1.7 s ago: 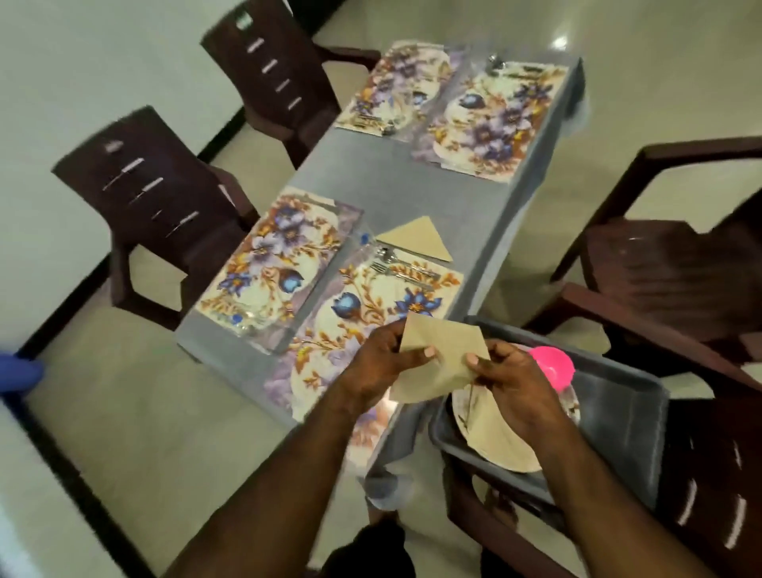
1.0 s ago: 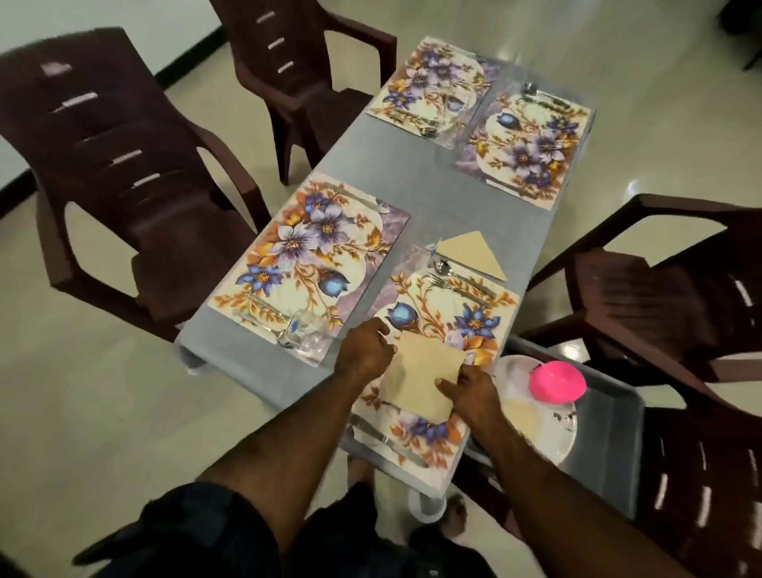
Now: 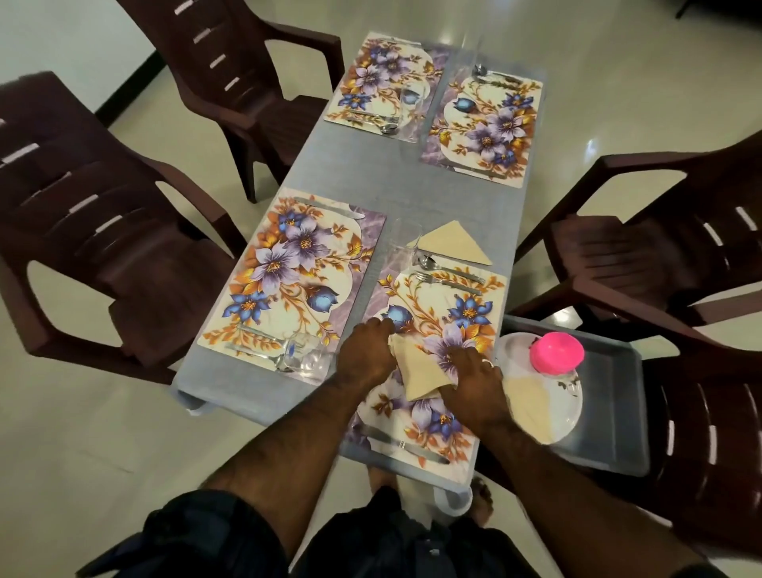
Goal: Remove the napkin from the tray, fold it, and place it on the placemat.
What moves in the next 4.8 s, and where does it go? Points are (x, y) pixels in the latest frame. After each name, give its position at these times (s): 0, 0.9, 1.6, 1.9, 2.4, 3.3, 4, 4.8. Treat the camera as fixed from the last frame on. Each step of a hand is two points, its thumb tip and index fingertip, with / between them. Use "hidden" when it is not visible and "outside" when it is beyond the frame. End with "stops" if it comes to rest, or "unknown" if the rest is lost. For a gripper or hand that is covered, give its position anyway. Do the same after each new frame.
beige paper napkin: (419, 368) (426, 377) (417, 375) (424, 374) (426, 376) (434, 351) (435, 352) (444, 348)
left hand: (397, 347)/(394, 326) (410, 395)/(406, 355) (409, 391)/(404, 348) (401, 383)/(382, 342) (403, 374)/(408, 350) (409, 365)/(398, 349) (400, 367)/(404, 344) (433, 360)/(417, 338)
right hand: (446, 391)/(449, 358) (455, 400)/(453, 384) (428, 392)/(435, 358) (458, 405)/(476, 367) (442, 380)/(448, 354) (453, 369)/(461, 365) (467, 363)/(467, 350) (454, 366)/(464, 327)

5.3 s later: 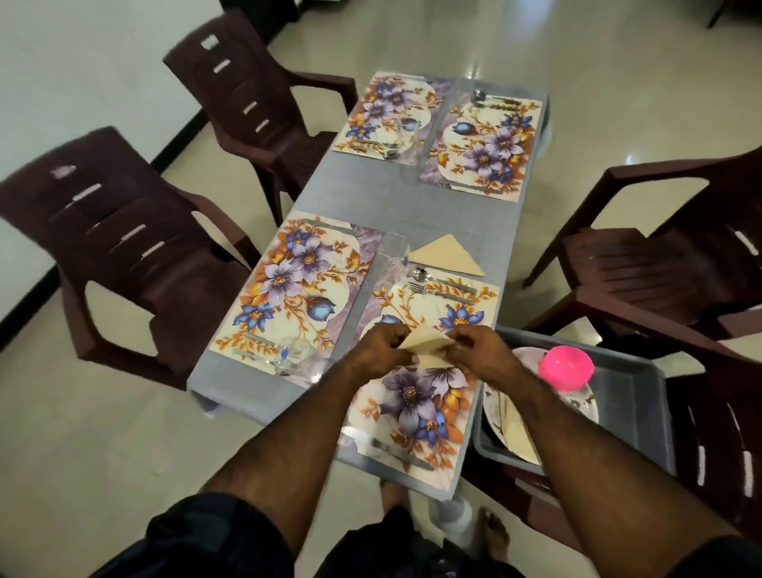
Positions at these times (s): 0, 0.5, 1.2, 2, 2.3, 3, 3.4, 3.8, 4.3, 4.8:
beige paper napkin: (426, 343) (393, 388) (134, 417) (173, 268) (220, 335) (253, 394) stops
left hand: (411, 366)/(416, 349) (364, 398)/(360, 389) (97, 416)/(106, 414) (122, 277)/(128, 274) (177, 322)/(175, 324) (220, 373)/(208, 375) (222, 364)/(214, 372) (217, 383)/(205, 387) (405, 505)/(393, 507) (565, 484)/(549, 479)
right hand: (444, 358)/(446, 346) (394, 379)/(392, 371) (129, 396)/(124, 391) (195, 254)/(198, 255) (236, 335)/(239, 334) (275, 388)/(277, 395) (277, 393)/(279, 400) (282, 433)/(278, 446) outside (630, 566)/outside

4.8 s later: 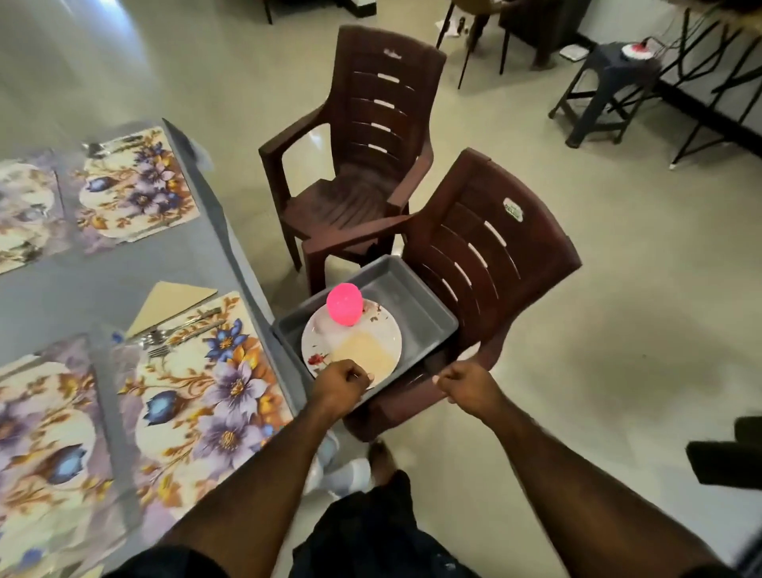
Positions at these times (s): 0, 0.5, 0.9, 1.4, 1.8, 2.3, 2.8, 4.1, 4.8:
beige paper napkin: (364, 355) (364, 355) (364, 355) (363, 345) (361, 351) (360, 344) (364, 332) outside outside
left hand: (372, 379)/(364, 386) (355, 359)/(346, 364) (343, 362)/(337, 364) (355, 353)/(349, 353) (359, 345)/(353, 348) (351, 346)/(342, 345) (345, 347)/(336, 349) outside unknown
right hand: (434, 385)/(443, 393) (390, 336)/(396, 335) (371, 347)/(372, 341) (376, 345)/(375, 336) (373, 340)/(373, 339) (371, 338)/(370, 342) (381, 316)/(383, 312) outside unknown

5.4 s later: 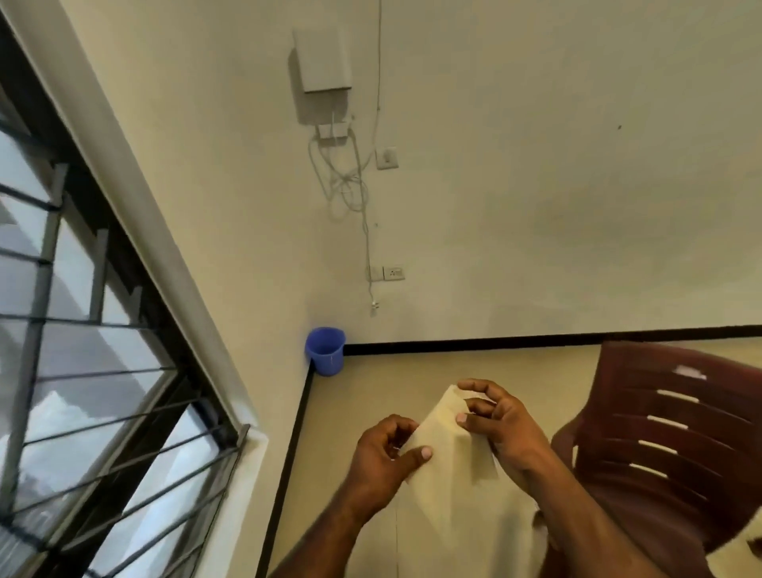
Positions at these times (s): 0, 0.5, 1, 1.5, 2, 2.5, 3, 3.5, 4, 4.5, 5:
beige paper napkin: (445, 459) (477, 330) (503, 261) (595, 241) (726, 228) outside outside outside outside outside hidden
left hand: (435, 450)/(425, 437) (458, 312)/(458, 308) (488, 253)/(487, 256) (591, 225)/(590, 236) (728, 219)/(730, 221) outside outside outside outside unknown
right hand: (458, 423)/(458, 390) (485, 303)/(487, 294) (513, 245)/(512, 238) (610, 241)/(620, 233) (739, 229)/(745, 232) outside outside outside outside unknown

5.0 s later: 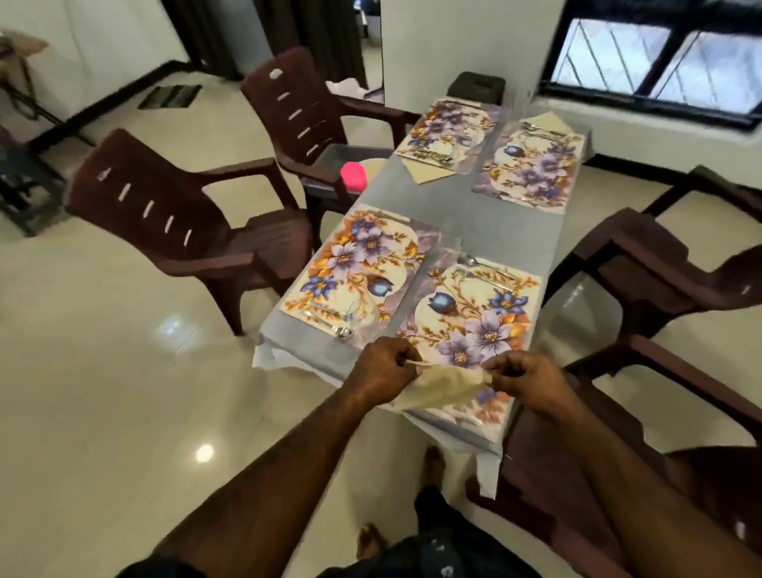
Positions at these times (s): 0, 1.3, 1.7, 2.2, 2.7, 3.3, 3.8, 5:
beige paper napkin: (441, 386) (478, 303) (480, 315) (487, 299) (482, 318) (484, 314) (480, 318) (478, 315)
left hand: (418, 370)/(417, 362) (467, 267)/(456, 277) (455, 309)/(443, 307) (443, 295)/(446, 316) (459, 329)/(441, 329) (456, 314)/(459, 304) (448, 320)/(433, 322) (454, 315)/(449, 302)
right hand: (491, 383)/(487, 371) (506, 272)/(498, 278) (497, 305)/(498, 304) (472, 328)/(470, 319) (504, 325)/(513, 321) (494, 324)/(496, 323) (481, 285)/(492, 288) (495, 306)/(509, 309)

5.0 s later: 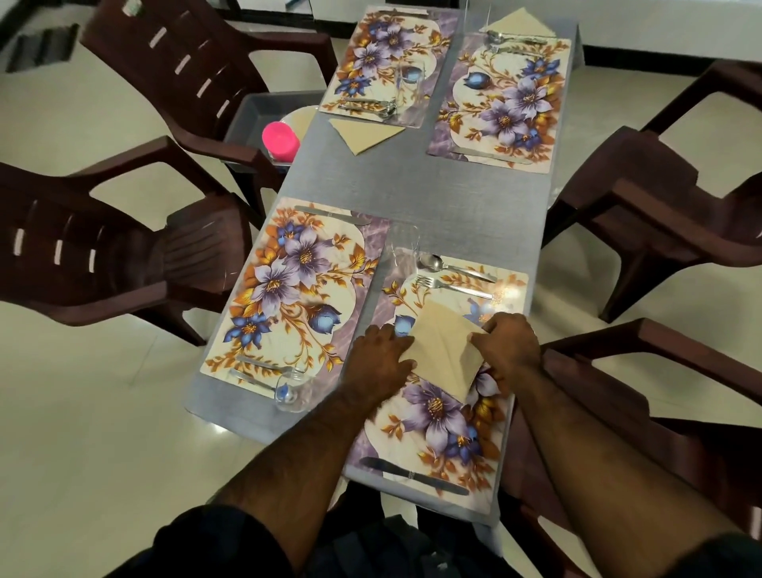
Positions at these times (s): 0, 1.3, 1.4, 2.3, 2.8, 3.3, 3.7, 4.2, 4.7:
beige paper napkin: (448, 348) (439, 358) (431, 356) (425, 357) (432, 327) (440, 317) (457, 315) (465, 318) (467, 317)
left hand: (417, 359)/(410, 334) (416, 370)/(408, 342) (414, 367)/(405, 330) (417, 355)/(411, 324) (408, 315)/(409, 315) (420, 370)/(418, 331) (420, 370)/(412, 324) (425, 357)/(421, 319) (457, 328)/(432, 303)
right hand: (469, 334)/(487, 330) (481, 362)/(488, 327) (463, 357)/(471, 325) (445, 354)/(454, 334) (464, 320)/(460, 315) (442, 370)/(446, 336) (456, 372)/(465, 332) (480, 372)/(493, 333) (491, 352)/(503, 331)

